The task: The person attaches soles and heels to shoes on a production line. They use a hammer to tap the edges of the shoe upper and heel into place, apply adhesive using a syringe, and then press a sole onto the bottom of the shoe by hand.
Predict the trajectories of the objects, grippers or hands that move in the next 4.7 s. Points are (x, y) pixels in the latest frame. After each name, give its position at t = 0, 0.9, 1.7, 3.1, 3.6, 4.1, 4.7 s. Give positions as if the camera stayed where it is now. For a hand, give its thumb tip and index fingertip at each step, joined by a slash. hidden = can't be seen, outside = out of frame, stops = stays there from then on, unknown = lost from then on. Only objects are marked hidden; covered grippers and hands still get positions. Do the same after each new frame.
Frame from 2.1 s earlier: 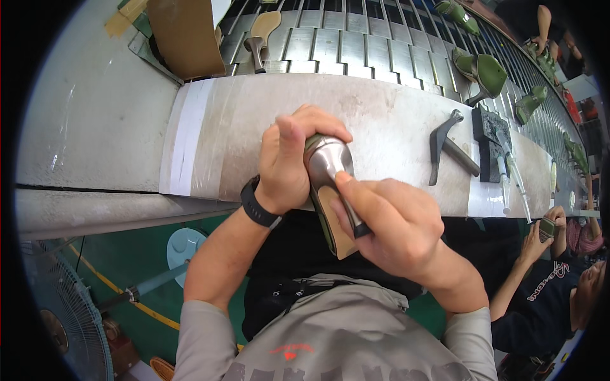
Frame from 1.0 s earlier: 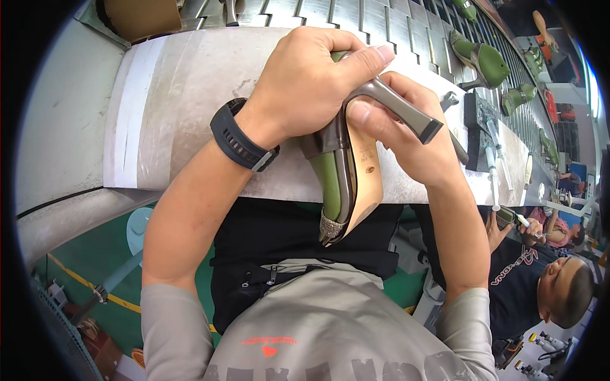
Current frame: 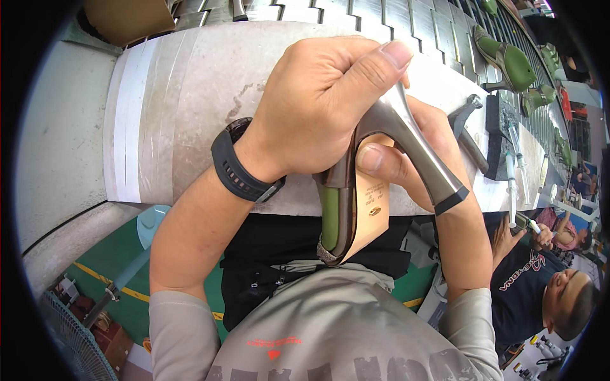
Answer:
green lasted shoe with silver high heel and tan sole: (356, 171) (370, 169) (371, 163) (343, 172) (329, 163) (337, 150) (350, 148)
left hand: (394, 52)/(396, 85) (407, 43)/(398, 77) (416, 47)/(403, 77) (293, 251)/(249, 150) (309, 192)/(296, 176) (315, 175)/(309, 167) (317, 172)/(315, 169)
right hand: (349, 151)/(364, 129) (375, 123)/(361, 132) (381, 148)/(370, 135) (378, 188)/(397, 118) (343, 186)/(363, 170) (354, 184)/(370, 163) (355, 171)/(378, 165)

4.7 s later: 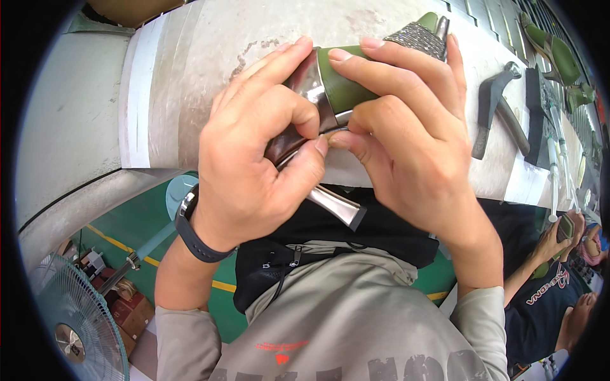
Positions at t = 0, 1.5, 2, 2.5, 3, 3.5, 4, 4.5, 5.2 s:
green lasted shoe with silver high heel and tan sole: (338, 100) (397, 107) (395, 100) (397, 95) (390, 106) (382, 109) (369, 118) (369, 117) (367, 123)
black cobbler's hammer: (497, 100) (526, 155) (540, 135) (543, 117) (534, 150) (433, 234) (411, 239) (394, 259) (401, 251)
left hand: (302, 131)/(296, 126) (409, 133)/(450, 36) (403, 140)/(455, 37) (403, 153)/(452, 37) (400, 148)/(445, 30) (391, 139)/(444, 25) (398, 122)/(395, 64) (401, 122)/(396, 65) (396, 99)/(389, 60)
right hand: (349, 130)/(372, 120) (490, 129)/(501, 103) (501, 120)/(496, 90) (499, 109)/(494, 86) (481, 140)/(497, 101) (400, 187)/(425, 159) (371, 215)/(392, 179) (358, 223)/(366, 188) (380, 196)/(391, 174)

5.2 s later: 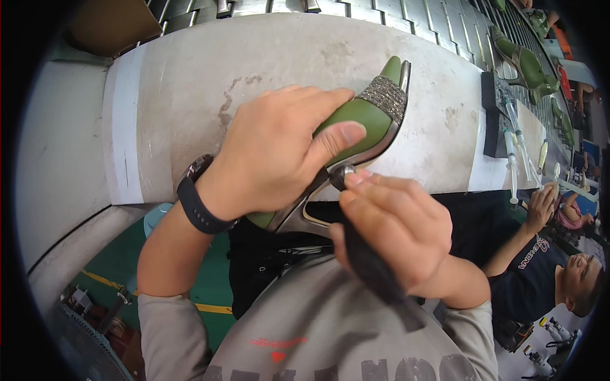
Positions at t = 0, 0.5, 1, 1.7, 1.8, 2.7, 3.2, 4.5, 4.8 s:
green lasted shoe with silver high heel and tan sole: (329, 152) (347, 145) (355, 110) (402, 154) (406, 173) (289, 146) (280, 139) stops
black cobbler's hammer: (370, 255) (471, 162) (451, 81) (579, 256) (584, 243) (448, 192) (423, 241) (427, 124) (385, 78)
left hand: (352, 130)/(345, 92) (377, 160)/(374, 75) (377, 136)/(379, 33) (441, 168)/(506, 101) (440, 188)/(520, 132) (348, 203)/(315, 176) (337, 194)/(308, 168) (329, 201)/(331, 193) (329, 208)/(327, 187)
right hand: (346, 213)/(353, 195) (438, 157)/(441, 133) (435, 55)/(426, 53) (567, 283)/(566, 210) (577, 264)/(563, 196) (426, 197)/(419, 166) (378, 245)/(381, 217) (395, 150)/(379, 126) (356, 71)/(345, 65)

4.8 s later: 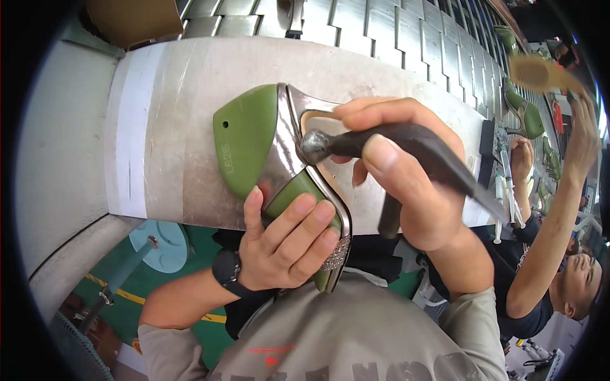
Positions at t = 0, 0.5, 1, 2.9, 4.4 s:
green lasted shoe with silver high heel and tan sole: (291, 176) (300, 182) (295, 178) (308, 169) (486, 68)
black cobbler's hammer: (405, 148) (403, 149) (384, 104) (432, 239) (447, 161)
tan sole with silver heel: (294, 16) (294, 16) (294, 16) (294, 16) (412, 55)
left hand: (326, 243)/(331, 230) (305, 227)/(303, 107) (314, 213)/(299, 105) (329, 213)/(361, 161) (422, 14)/(422, 2)
right hand: (383, 142)/(367, 121) (425, 99)/(403, 110) (385, 41)/(363, 67) (486, 236)/(463, 222) (443, 67)/(422, 54)

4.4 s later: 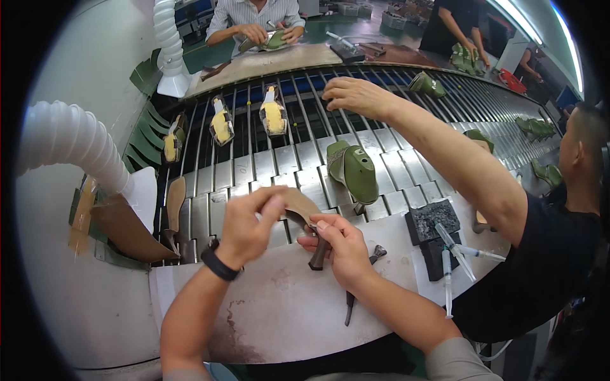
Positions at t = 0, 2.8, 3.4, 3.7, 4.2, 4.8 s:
tan sole with silver heel: (307, 217) (301, 266) stops
green lasted shoe upper with yellow glued bottom: (221, 123) (200, 321) (275, 364) outside outside outside
left hand: (279, 197)/(279, 180) (209, 341)/(169, 315) outside/(199, 358) (240, 378)/(241, 363) outside/(270, 371) outside/(269, 372)
right hand: (316, 222)/(307, 216) (310, 315)/(284, 295) outside/(298, 356) outside outside/(296, 379) outside/(301, 378)

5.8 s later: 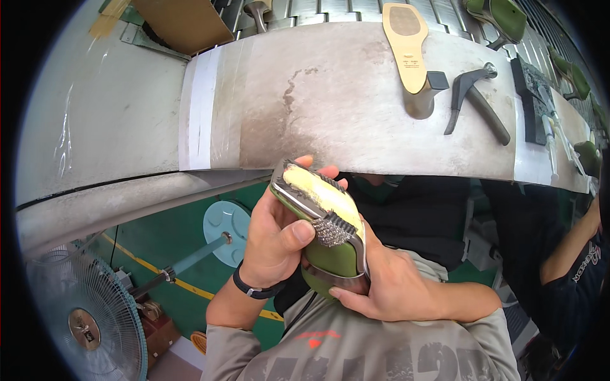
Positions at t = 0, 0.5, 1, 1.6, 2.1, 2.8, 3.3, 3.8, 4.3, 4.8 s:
tan sole with silver heel: (410, 57) (410, 57) (410, 57) (410, 57) (409, 50) (402, 64) (407, 63) (429, 85) (431, 112) (449, 80)
green lasted shoe upper with yellow glued bottom: (326, 229) (318, 223) (268, 178) (282, 64) (265, 73) (283, 84) (281, 81) (282, 74) (289, 57) (364, 44)
left hand: (309, 222)/(311, 154) (308, 243)/(306, 159) (231, 230)/(206, 87) (183, 16)/outside (182, 17)/outside (229, 20)/(249, 1) (222, 20)/outside (215, 10)/outside (175, 3)/outside (403, 109)/(347, 18)
right hand: (337, 289)/(360, 210) (342, 283)/(364, 210) (353, 229)/(340, 146) (407, 32)/(390, 50) (401, 40)/(402, 70) (397, 74)/(403, 98) (409, 80)/(417, 101) (446, 135)/(447, 134) (435, 141)/(430, 119) (334, 97)/(403, 17)

